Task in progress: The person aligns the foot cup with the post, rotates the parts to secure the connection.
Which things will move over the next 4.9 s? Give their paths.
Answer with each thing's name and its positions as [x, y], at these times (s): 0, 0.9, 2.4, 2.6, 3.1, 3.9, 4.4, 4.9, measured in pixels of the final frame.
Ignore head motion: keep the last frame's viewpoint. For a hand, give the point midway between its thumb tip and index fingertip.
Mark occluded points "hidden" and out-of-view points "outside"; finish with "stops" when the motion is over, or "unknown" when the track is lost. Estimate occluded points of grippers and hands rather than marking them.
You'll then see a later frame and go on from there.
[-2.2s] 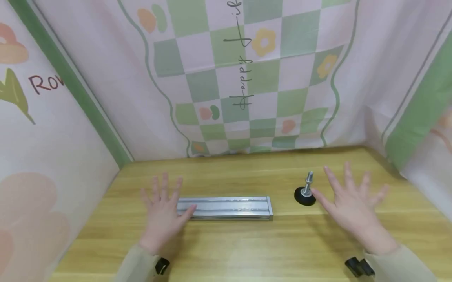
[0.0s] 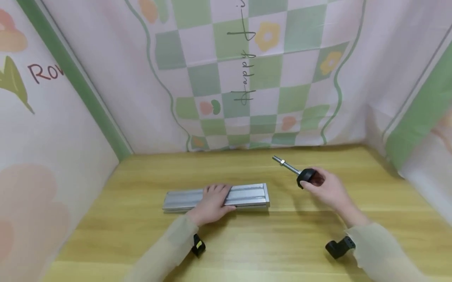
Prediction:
black foot cup with threaded stem: [302, 175] [303, 175] [294, 181] [293, 181] [294, 183] stops
left hand: [244, 195] [237, 189] [235, 194] stops
right hand: [314, 175] [318, 161] [305, 171] [307, 173] [306, 172] [307, 178] [311, 182] [310, 181]

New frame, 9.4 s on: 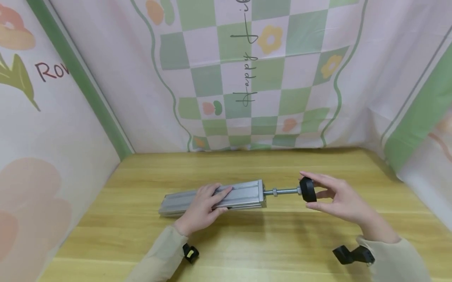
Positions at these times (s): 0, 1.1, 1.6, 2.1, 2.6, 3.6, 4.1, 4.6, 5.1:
right hand: [312, 188] [314, 185] [315, 175] [314, 190] [314, 183] [320, 184] [320, 186] [320, 183] [316, 192]

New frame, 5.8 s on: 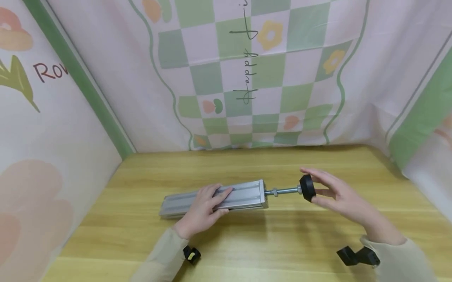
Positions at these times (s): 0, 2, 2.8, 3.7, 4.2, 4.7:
right hand: [314, 182] [319, 188] [318, 182] [318, 189] [320, 182] [320, 191]

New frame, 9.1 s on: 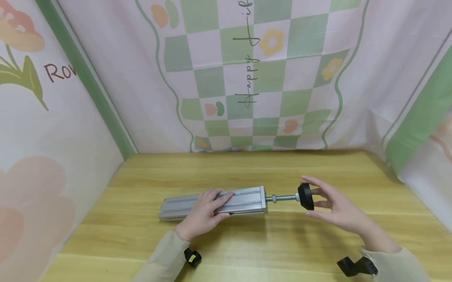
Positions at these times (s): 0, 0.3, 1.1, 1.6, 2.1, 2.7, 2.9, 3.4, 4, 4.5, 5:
black foot cup with threaded stem: [299, 197] [300, 194] [298, 188] [300, 185] [300, 186] [301, 193] [300, 190] [301, 194] stops
right hand: [313, 192] [314, 190] [313, 181] [315, 177] [315, 179] [318, 179] [320, 181] [318, 196] [318, 186] [319, 194] [319, 196]

